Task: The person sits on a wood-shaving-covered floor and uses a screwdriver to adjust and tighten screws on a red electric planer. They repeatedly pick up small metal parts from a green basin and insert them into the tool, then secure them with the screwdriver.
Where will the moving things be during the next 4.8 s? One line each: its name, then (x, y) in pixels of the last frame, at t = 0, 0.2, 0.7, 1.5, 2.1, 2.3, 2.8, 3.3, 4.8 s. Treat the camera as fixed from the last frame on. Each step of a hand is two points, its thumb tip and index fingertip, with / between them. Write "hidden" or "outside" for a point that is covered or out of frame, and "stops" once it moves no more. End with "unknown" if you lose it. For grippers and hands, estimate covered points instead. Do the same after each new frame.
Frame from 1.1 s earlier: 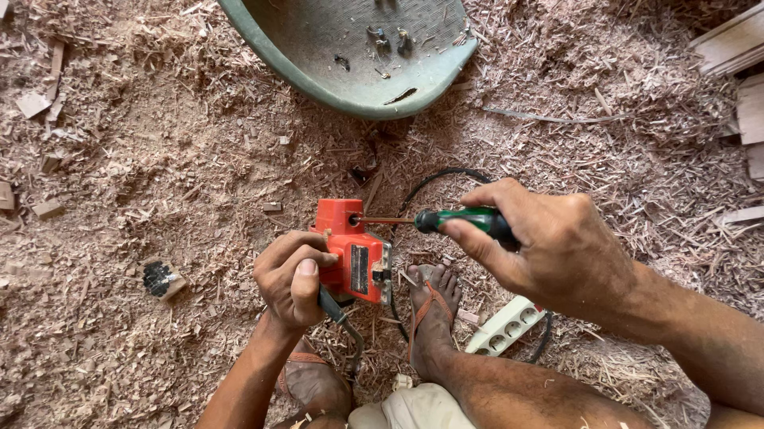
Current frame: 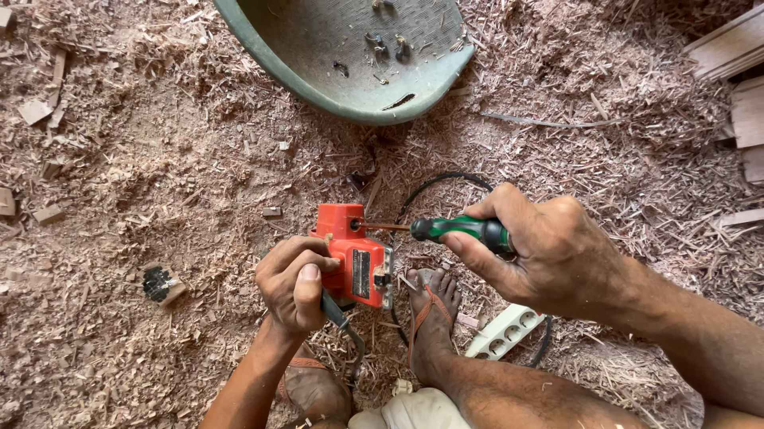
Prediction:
red electric planer: (351, 261) (352, 261) (354, 259) (348, 231) (341, 213) (339, 214) (337, 216) (335, 216) (369, 230)
green-handled screwdriver: (446, 230) (448, 228) (529, 26) (422, 203) stops
bunch of small metal parts: (387, 45) (387, 45) (387, 45) (387, 45) hidden hidden hidden (448, 40) (429, 70)
left hand: (310, 265)/(328, 265) (310, 265)/(328, 263) (315, 262)/(331, 261) (314, 239)/(329, 237) (306, 229)/(327, 226) (303, 229)/(324, 226) (302, 229)/(322, 228) (295, 224)/(320, 225) (351, 237)/(352, 240)
right hand: (460, 246)/(483, 233) (462, 237)/(486, 229) (572, 59)/(555, 43) (410, 44)/(415, 40) (386, 16)/(388, 20) outside/(401, 0) outside outside/(433, 25) (415, 27)/(413, 49)

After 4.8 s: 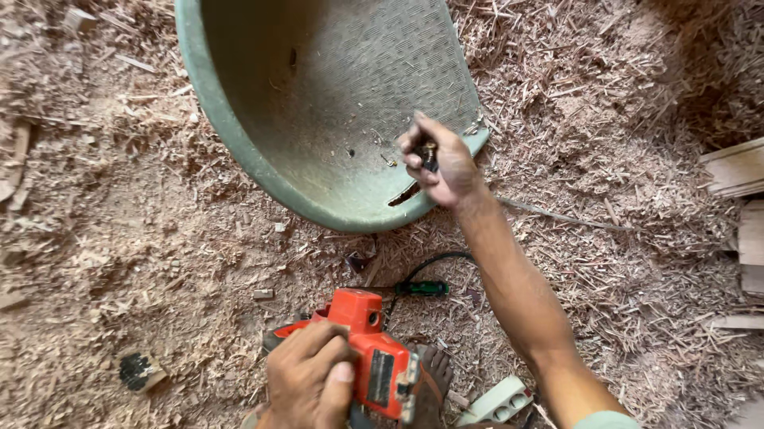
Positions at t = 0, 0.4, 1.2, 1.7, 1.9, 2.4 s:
red electric planer: (365, 354) (382, 339) (383, 329) (384, 324) (384, 322) (384, 282)
bunch of small metal parts: (426, 155) (515, 241) outside hidden hidden hidden
left hand: (347, 369)/(347, 361) (351, 315)/(359, 319) unknown
right hand: (415, 121)/(413, 143) (539, 210)/(510, 212) outside outside outside outside

